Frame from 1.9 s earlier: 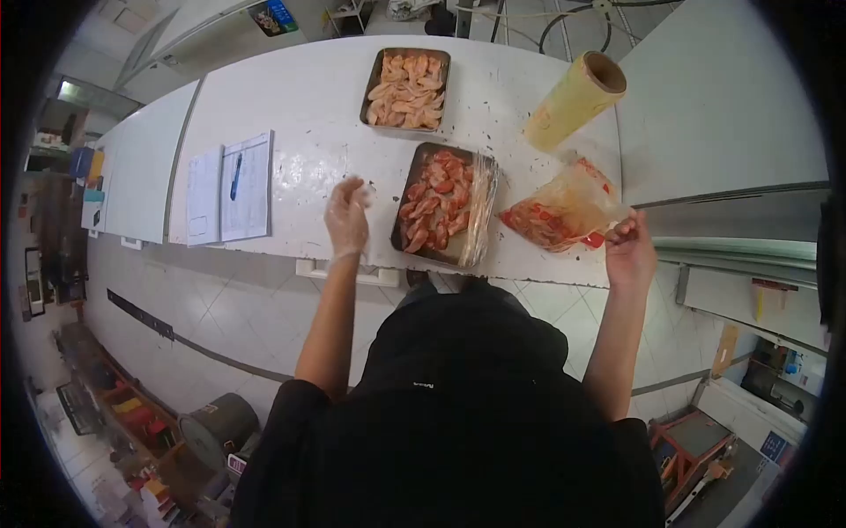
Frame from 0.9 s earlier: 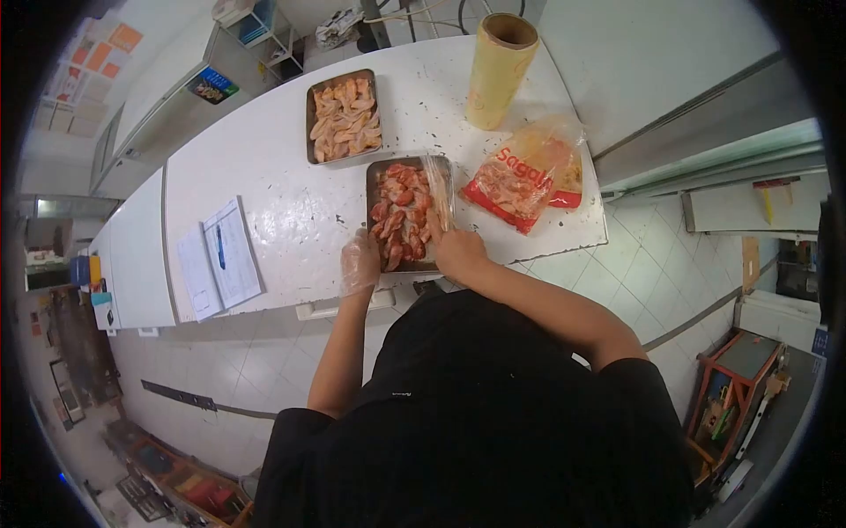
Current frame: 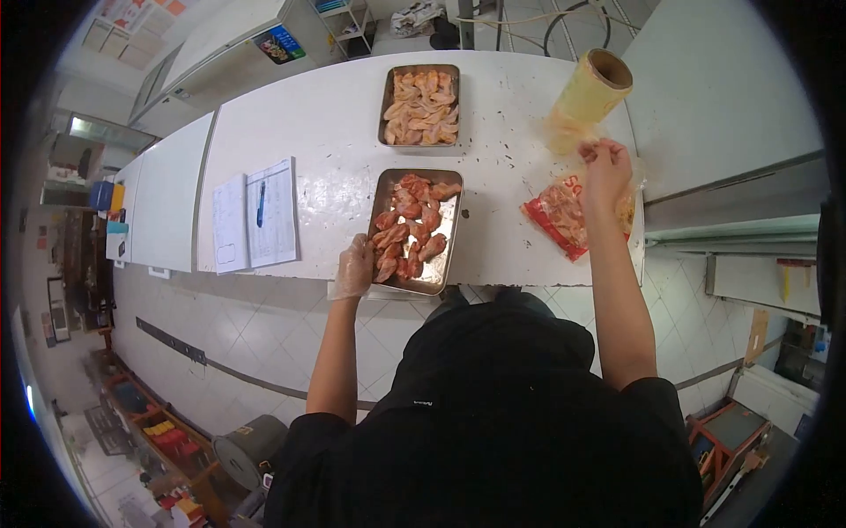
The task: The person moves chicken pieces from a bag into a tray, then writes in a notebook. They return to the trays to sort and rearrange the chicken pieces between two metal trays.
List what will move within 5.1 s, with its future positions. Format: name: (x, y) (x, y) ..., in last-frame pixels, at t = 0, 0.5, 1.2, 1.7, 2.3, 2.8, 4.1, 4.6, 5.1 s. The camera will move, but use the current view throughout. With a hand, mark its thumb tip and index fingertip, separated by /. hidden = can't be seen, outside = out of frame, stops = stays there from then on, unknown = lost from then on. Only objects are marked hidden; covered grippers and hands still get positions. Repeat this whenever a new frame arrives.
metal tray of red drumsticks: (415, 231) (433, 224) stops
crumpled piece of cling film: (568, 135) (503, 138) stops
left hand: (371, 242)/(369, 241) (431, 210)/(418, 198) (461, 244)/(459, 227) (454, 203)/(454, 198) (400, 193)/(398, 191) (443, 212)/(445, 211) (422, 198)/(417, 194) (441, 235)/(433, 227) (433, 214)/(433, 213)
right hand: (596, 141)/(601, 139) (472, 260)/(481, 254) (469, 256)/(478, 256) (470, 253)/(477, 253) (468, 255)/(476, 259) (467, 254)/(476, 258) (468, 250)/(477, 253) (516, 245)/(519, 246) (521, 259)/(521, 260)

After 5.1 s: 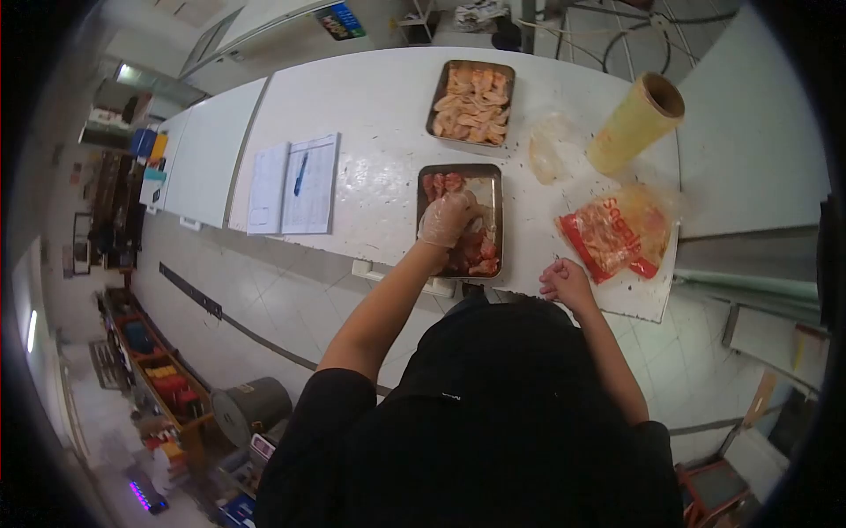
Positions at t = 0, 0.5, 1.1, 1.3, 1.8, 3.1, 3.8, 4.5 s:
left hand: (469, 212)/(468, 211) (465, 182)/(459, 183) (490, 207)/(482, 206) (492, 195)/(493, 191) (486, 247)/(491, 239) (478, 201)/(474, 198) (458, 220)/(454, 213) (442, 221)/(434, 218)
right hand: (547, 272)/(547, 273) (556, 270)/(557, 271) stops

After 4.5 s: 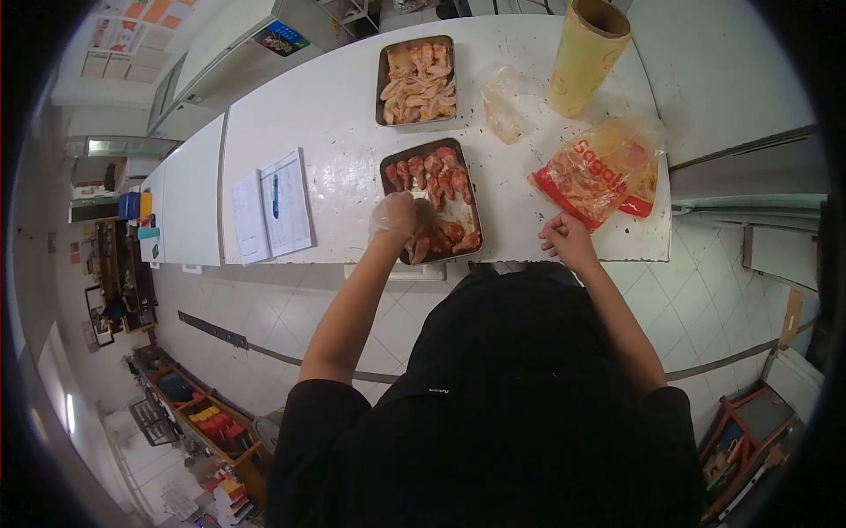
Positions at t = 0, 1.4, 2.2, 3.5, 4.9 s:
left hand: (414, 207)/(406, 206) (427, 207)/(417, 208) (426, 223)/(419, 217) (467, 202)/(452, 207) (441, 223)/(432, 222)

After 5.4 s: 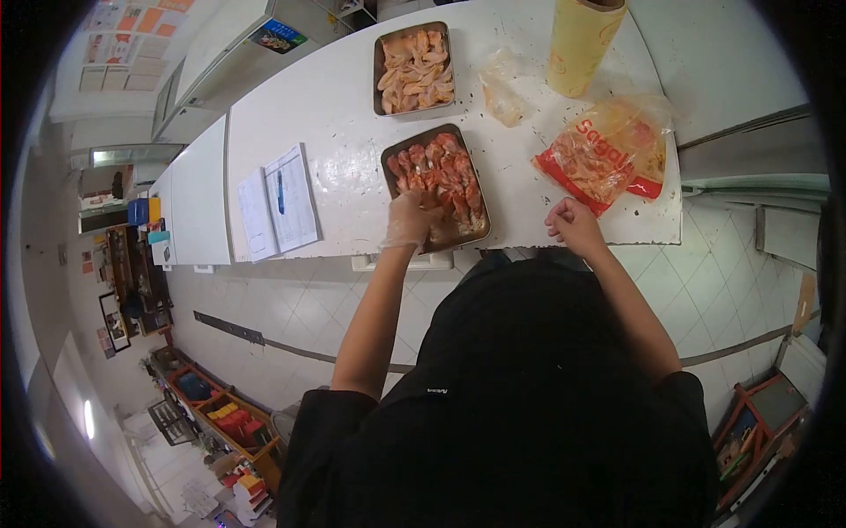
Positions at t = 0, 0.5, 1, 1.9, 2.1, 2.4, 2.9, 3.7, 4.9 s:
blue pen: (280, 193) (280, 193) (280, 193) (280, 193) (280, 193) (280, 193) (280, 193) (283, 197) (258, 184)
left hand: (437, 210)/(426, 199) (429, 226)/(421, 220) (427, 218)/(418, 210) (564, 115)/(542, 97) (525, 182)/(519, 177) (399, 318)/(395, 310) (373, 395)/(373, 394) (274, 358)/(276, 358) (250, 318)/(253, 318)
right hand: (553, 217)/(553, 218) (547, 214)/(548, 215) (550, 221)/(550, 222) (641, 149)/(648, 139) (607, 197)/(611, 184) (512, 261)/(511, 246) (369, 322)/(370, 307) (274, 185)/(276, 186) (246, 190)/(248, 187)

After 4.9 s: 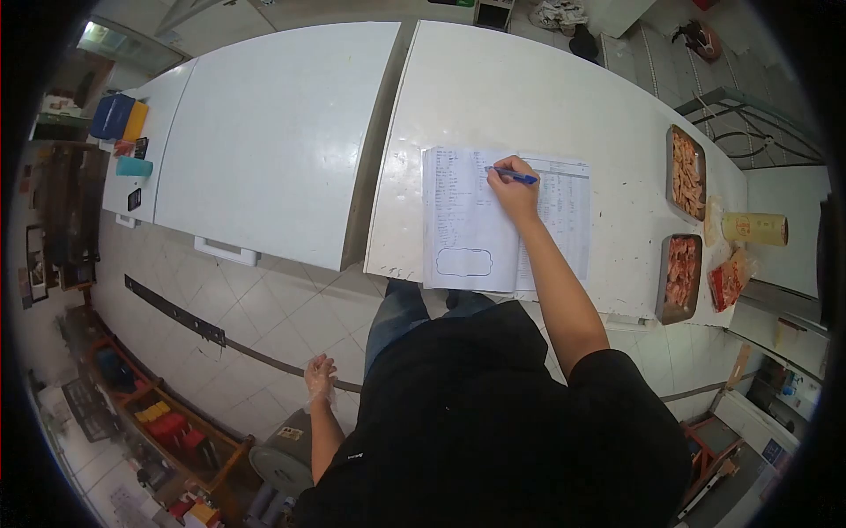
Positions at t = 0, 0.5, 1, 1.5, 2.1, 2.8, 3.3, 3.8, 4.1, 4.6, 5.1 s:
blue pen: (513, 174) (520, 190) (510, 190) (515, 191) (514, 191) (543, 205) (533, 217) stops
left hand: (331, 359)/(326, 355) (326, 372)/(322, 369) (324, 372)/(321, 369) (324, 373)/(320, 370) (324, 371)/(321, 369) (330, 379)/(328, 377) (360, 375)/(355, 368) (399, 423)/(399, 417) (440, 462)/(438, 459) (440, 439)/(439, 435) (495, 444)/(487, 441)
right hand: (491, 171)/(496, 170) (497, 183)/(503, 182) (495, 183)/(499, 180) (500, 181)/(505, 178) (501, 181)/(506, 180) (538, 194)/(538, 187) (574, 295)/(574, 284) (566, 367)/(566, 362) (564, 383)/(561, 377) (578, 342)/(572, 333) (644, 346)/(639, 337)

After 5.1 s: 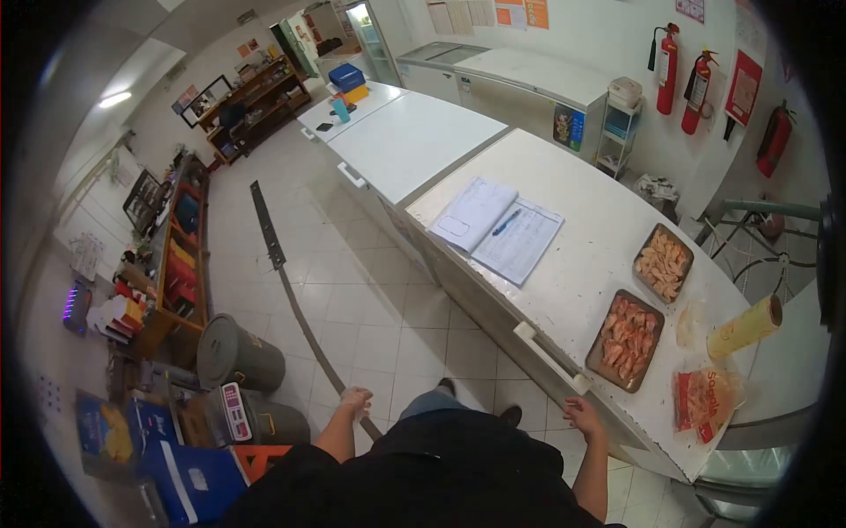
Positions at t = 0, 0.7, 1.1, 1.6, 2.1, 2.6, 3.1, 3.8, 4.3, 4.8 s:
left hand: (374, 394)/(371, 391) (380, 390)/(377, 386) (377, 386)/(373, 380) (312, 428)/(316, 428) (305, 417)/(304, 414) (318, 350)/(345, 349) (340, 355)/(370, 351) (297, 361)/(324, 358) (307, 421)/(310, 426) (353, 381)/(358, 383)
right hand: (567, 409)/(567, 401) (546, 394)/(556, 369) (543, 387)/(557, 361) (508, 468)/(524, 461) (483, 471)/(493, 469) (315, 428)/(339, 416) (333, 416)/(342, 415) (327, 420)/(333, 415) (440, 443)/(445, 440) (612, 422)/(607, 427)

